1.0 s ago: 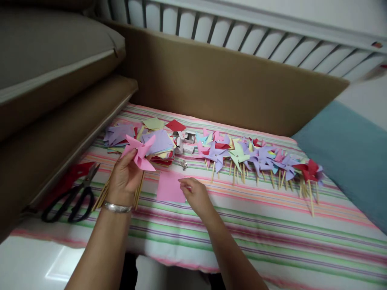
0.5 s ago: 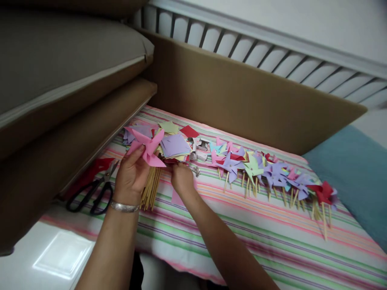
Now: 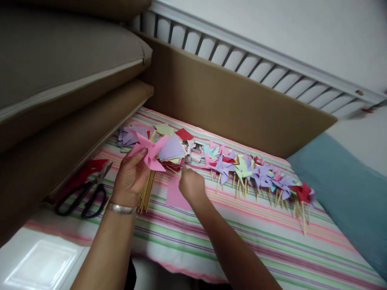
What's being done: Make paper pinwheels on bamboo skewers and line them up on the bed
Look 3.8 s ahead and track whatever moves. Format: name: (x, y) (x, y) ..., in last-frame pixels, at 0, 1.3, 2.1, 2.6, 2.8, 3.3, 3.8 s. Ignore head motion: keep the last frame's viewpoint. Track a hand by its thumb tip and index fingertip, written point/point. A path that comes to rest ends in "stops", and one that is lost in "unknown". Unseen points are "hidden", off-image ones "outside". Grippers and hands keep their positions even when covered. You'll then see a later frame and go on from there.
pink paper pinwheel: (151, 151) (229, 202) stops
bamboo skewer: (174, 168) (232, 193) stops
left hand: (148, 150)/(144, 146) (233, 205)/(237, 205) (229, 196)/(235, 196) (229, 197)/(238, 196) (229, 197)/(238, 197) stops
right hand: (186, 180)/(184, 176) (235, 194)/(230, 192) (238, 195)/(232, 194) stops

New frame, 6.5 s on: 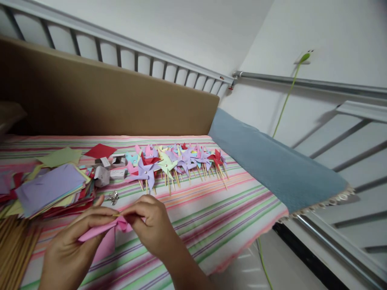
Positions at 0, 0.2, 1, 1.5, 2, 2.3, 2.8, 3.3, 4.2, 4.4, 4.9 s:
pink paper pinwheel: (115, 226) (114, 218) (129, 184) (159, 167) stops
bamboo skewer: (119, 215) (126, 210) (144, 197) (163, 184) stops
lavender paper square with diagonal slits: (50, 188) (50, 188) (50, 188) (50, 188) (50, 188) (50, 188) (50, 188) (50, 188) (43, 190) stops
left hand: (110, 225)/(114, 220) (107, 218)/(104, 210) (110, 204)/(99, 190) (109, 204)/(101, 192) (101, 205)/(96, 194) (40, 211)/(33, 204) outside outside outside outside outside
right hand: (128, 215)/(117, 214) (133, 213)/(124, 213) (150, 204)/(148, 205) (165, 190)/(164, 193) (166, 190)/(165, 193) (166, 190)/(166, 191) (100, 248)/(97, 238) (66, 204)/(60, 200) (26, 208)/(50, 189) (32, 208)/(48, 192) (30, 209)/(49, 193)

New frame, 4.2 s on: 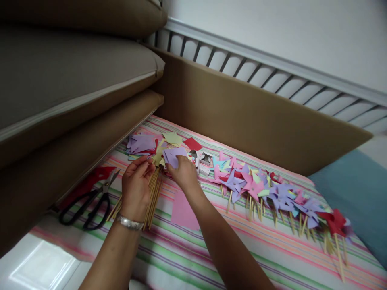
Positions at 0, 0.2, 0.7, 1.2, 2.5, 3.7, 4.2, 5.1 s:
lavender paper square with diagonal slits: (175, 156) (175, 156) (175, 156) (175, 155) (206, 186) (219, 193) (230, 212) (228, 209)
left hand: (150, 162)/(147, 159) (150, 162)/(147, 159) (151, 162)/(148, 159) (151, 162)/(149, 159) (205, 186)/(205, 178) (223, 199)/(224, 199) (228, 220)/(244, 215) (223, 197)/(229, 202)
right hand: (169, 163)/(176, 157) (170, 165)/(175, 159) (169, 165)/(176, 160) (176, 162)/(175, 163) (227, 208)/(223, 199) (232, 216)/(228, 208) (235, 221)/(235, 200) (238, 219)/(234, 214)

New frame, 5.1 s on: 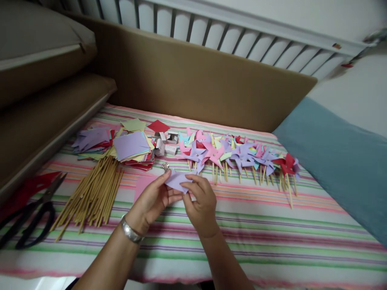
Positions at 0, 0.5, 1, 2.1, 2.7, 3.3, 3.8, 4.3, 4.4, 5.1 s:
lavender paper square with diagonal slits: (179, 182) (166, 171) (168, 175) (171, 177) (162, 172) (166, 179) (173, 182) (175, 185) (175, 185) (161, 177)
left hand: (172, 172)/(180, 175) (167, 174)/(167, 168) (172, 175)/(171, 171) (181, 185)/(180, 179) (161, 174)/(160, 169) (168, 181)/(168, 176) (174, 182)/(173, 182) (178, 182)/(176, 185) (178, 183)/(177, 186) (163, 177)/(162, 176)
right hand: (189, 189)/(182, 185) (176, 192)/(171, 188) (175, 191)/(171, 189) (180, 184)/(179, 186) (186, 184)/(183, 178) (181, 192)/(177, 191) (181, 186)/(177, 187) (177, 187)/(178, 184) (178, 186)/(179, 185) (179, 193)/(168, 188)

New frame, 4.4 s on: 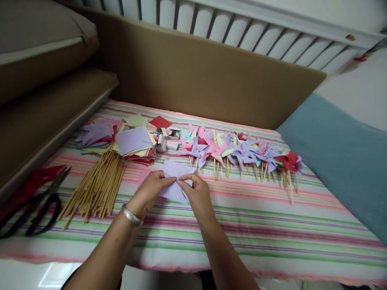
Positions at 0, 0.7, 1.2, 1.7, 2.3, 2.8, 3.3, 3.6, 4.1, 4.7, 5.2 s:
lavender paper square with diagonal slits: (177, 180) (163, 172) (163, 172) (165, 172) (178, 178) (176, 178) (176, 181) (177, 181) (180, 193) (185, 197) (186, 179)
left hand: (180, 177)/(178, 181) (164, 171)/(163, 171) (165, 171)/(164, 172) (166, 172)/(165, 173) (180, 180)/(178, 180) (177, 179)/(175, 180) (179, 182)/(179, 185) (180, 184)/(180, 182) (177, 195)/(181, 194) (181, 198)/(188, 183) (184, 177)/(182, 172)
right hand: (179, 180)/(180, 180) (180, 187)/(169, 182) (175, 190)/(170, 183) (177, 188)/(171, 184) (178, 184)/(179, 185) (179, 183)/(178, 184) (178, 185)/(180, 186) (179, 184)/(181, 185) (187, 190)/(186, 172) (187, 196)/(181, 176) (189, 178)/(196, 163)

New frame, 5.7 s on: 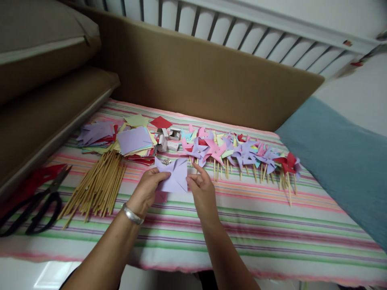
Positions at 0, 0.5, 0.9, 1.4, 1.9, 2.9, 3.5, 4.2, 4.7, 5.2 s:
lavender paper square with diagonal slits: (172, 175) (165, 172) (174, 177) (178, 182) (178, 184) (185, 185) (176, 179) (164, 173) (169, 176) (175, 182)
left hand: (174, 173)/(173, 172) (166, 171)/(166, 169) (175, 176)/(174, 175) (180, 182)/(180, 180) (178, 182)/(177, 181) (184, 183)/(180, 170) (179, 178)/(178, 176) (168, 173)/(166, 173) (173, 177)/(173, 174) (181, 182)/(179, 182)
right hand: (189, 177)/(193, 164) (183, 186)/(174, 183) (179, 185)/(177, 185) (181, 184)/(181, 187) (183, 184)/(182, 184) (188, 183)/(192, 169) (186, 178)/(190, 167) (178, 188)/(173, 184) (178, 186)/(175, 187) (180, 184)/(180, 186)

